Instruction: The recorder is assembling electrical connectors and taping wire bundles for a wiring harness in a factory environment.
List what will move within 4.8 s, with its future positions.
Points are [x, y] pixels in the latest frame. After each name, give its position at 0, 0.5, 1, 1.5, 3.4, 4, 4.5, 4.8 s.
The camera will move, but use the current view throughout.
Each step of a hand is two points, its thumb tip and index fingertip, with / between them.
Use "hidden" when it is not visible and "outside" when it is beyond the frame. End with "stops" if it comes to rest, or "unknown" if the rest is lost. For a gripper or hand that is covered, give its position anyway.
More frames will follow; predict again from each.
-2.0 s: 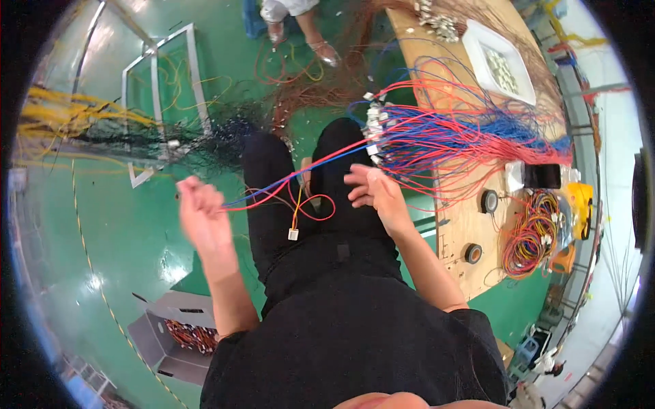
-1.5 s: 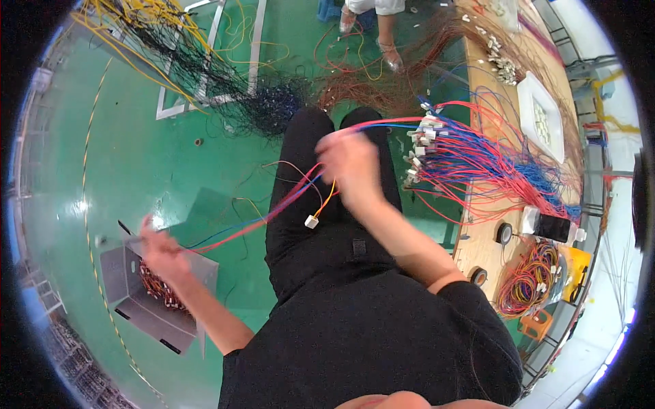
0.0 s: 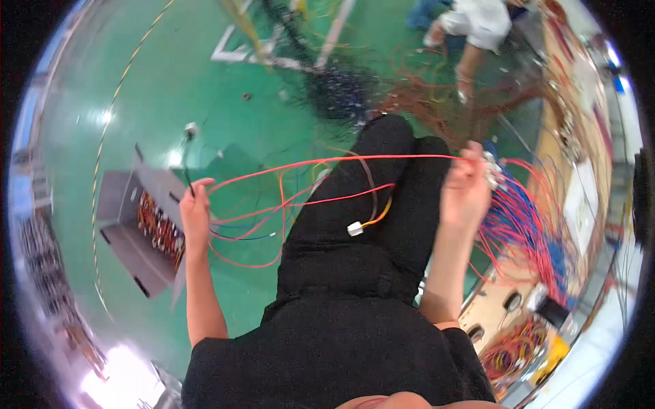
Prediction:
multicolored wire harness with white connectors: [297, 194] [271, 234] [288, 221] [318, 188] [363, 105] [328, 131] [299, 122] [294, 118]
left hand: [202, 187]/[212, 184] [222, 256]/[227, 250] [246, 233]/[254, 231] [389, 145]/[380, 144] [305, 199]/[307, 200] [290, 200]/[286, 200] [270, 192]/[271, 196] [258, 155]/[259, 159]
right hand: [473, 157]/[464, 142] [256, 190]/[248, 162] [378, 218]/[370, 211] [374, 115]/[370, 114] unknown

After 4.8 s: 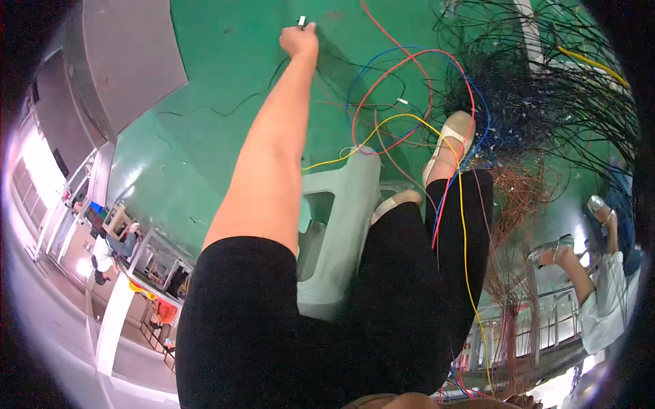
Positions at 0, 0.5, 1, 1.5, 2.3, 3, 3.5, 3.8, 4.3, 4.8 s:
multicolored wire harness with white connectors: [425, 123] outside outside outside outside outside [301, 352] [297, 380] outside hidden
left hand: [309, 24]/[305, 29] [124, 109]/[126, 108] unknown

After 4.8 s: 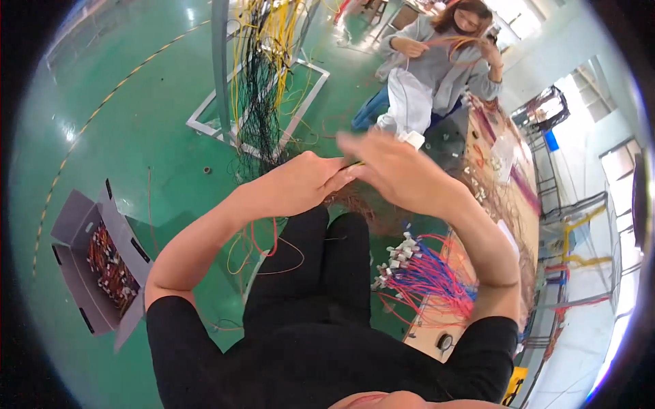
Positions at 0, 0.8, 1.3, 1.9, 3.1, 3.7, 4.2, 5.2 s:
multicolored wire harness with white connectors: [350, 165] [380, 203] [388, 184] [411, 213] [387, 196] [379, 216] [376, 234] [396, 204]
left hand: [350, 175]/[332, 178] [314, 254]/[310, 257] [283, 241]/[278, 235] [362, 234]/[347, 247] [376, 233]/[371, 242] [371, 202]/[359, 204] [384, 215]/[370, 219] [329, 225]/[327, 229]
right hand: [361, 170]/[352, 145] [457, 165]/[450, 165] [480, 215]/[464, 227] [489, 208]/[483, 217] [372, 217]/[377, 215] [399, 204]/[386, 219] [394, 203]/[386, 222] [448, 186]/[445, 194]

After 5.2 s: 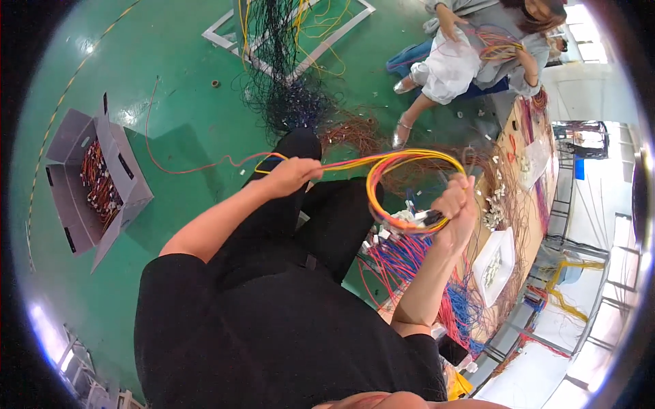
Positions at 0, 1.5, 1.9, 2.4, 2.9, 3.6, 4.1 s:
multicolored wire harness with white connectors: [404, 174] [370, 151] [369, 184] [383, 175] [372, 189] [424, 157] [387, 183]
left hand: [321, 173]/[318, 175] [410, 135]/[404, 152] [411, 116]/[409, 126] [422, 134]/[415, 147] [403, 135]/[386, 138] [359, 237]/[347, 226] [409, 148]/[388, 149]
right hand: [473, 179]/[466, 187] [409, 153]/[393, 159] [403, 148]/[385, 149] [417, 148]/[401, 156] [421, 164]/[408, 182] [455, 140]/[439, 152] [422, 154]/[410, 166]

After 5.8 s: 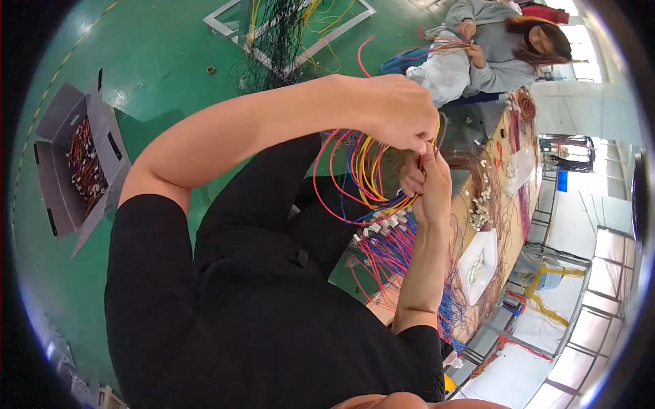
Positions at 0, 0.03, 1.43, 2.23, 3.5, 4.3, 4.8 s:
multicolored wire harness with white connectors: [368, 174] [367, 175] [361, 192] [370, 171] [372, 172] [363, 193] [376, 175]
left hand: [416, 147]/[401, 137] [414, 144]/[399, 134] [371, 201]/[360, 202] [389, 203]/[384, 200] [381, 187]/[383, 182] [386, 164]/[380, 158] [387, 182]/[390, 171]
right hand: [432, 143]/[415, 154] [430, 144]/[414, 155] [388, 210]/[390, 208] [398, 165]/[398, 163] [396, 169]/[396, 169] [375, 172]/[378, 169] [385, 169]/[390, 170]

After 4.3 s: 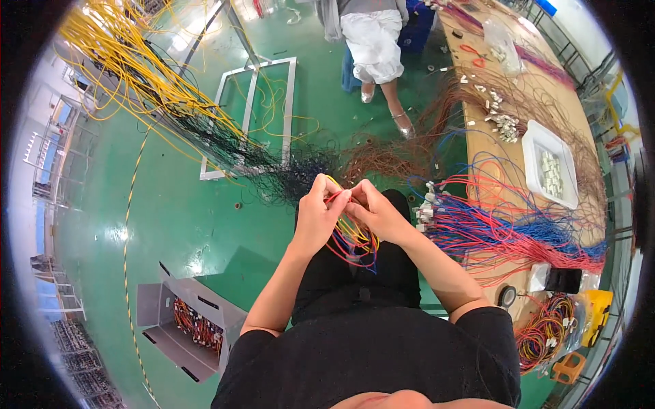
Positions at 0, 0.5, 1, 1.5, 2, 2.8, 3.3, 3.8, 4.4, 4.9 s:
multicolored wire harness with white connectors: [351, 227] [341, 210] [351, 227] [348, 229] [342, 222] [344, 214] [358, 211] [464, 307] [522, 362] [533, 341]
left hand: [346, 193]/[336, 194] [349, 210]/[343, 201] [348, 200]/[342, 196] [359, 192]/[351, 193] [313, 173]/[322, 185] [324, 162]/[320, 158] [341, 160]/[342, 151] [454, 208]/[467, 193] [421, 212]/[427, 213] [445, 382]/[460, 382]
right hand: [349, 203]/[351, 197] [351, 196]/[357, 192] [352, 201]/[357, 196] [370, 187]/[361, 196] [364, 197]/[358, 208] [369, 191]/[360, 198] [364, 214]/[360, 211] [490, 315]/[490, 310] [548, 373]/[554, 362] [544, 325]/[549, 317]

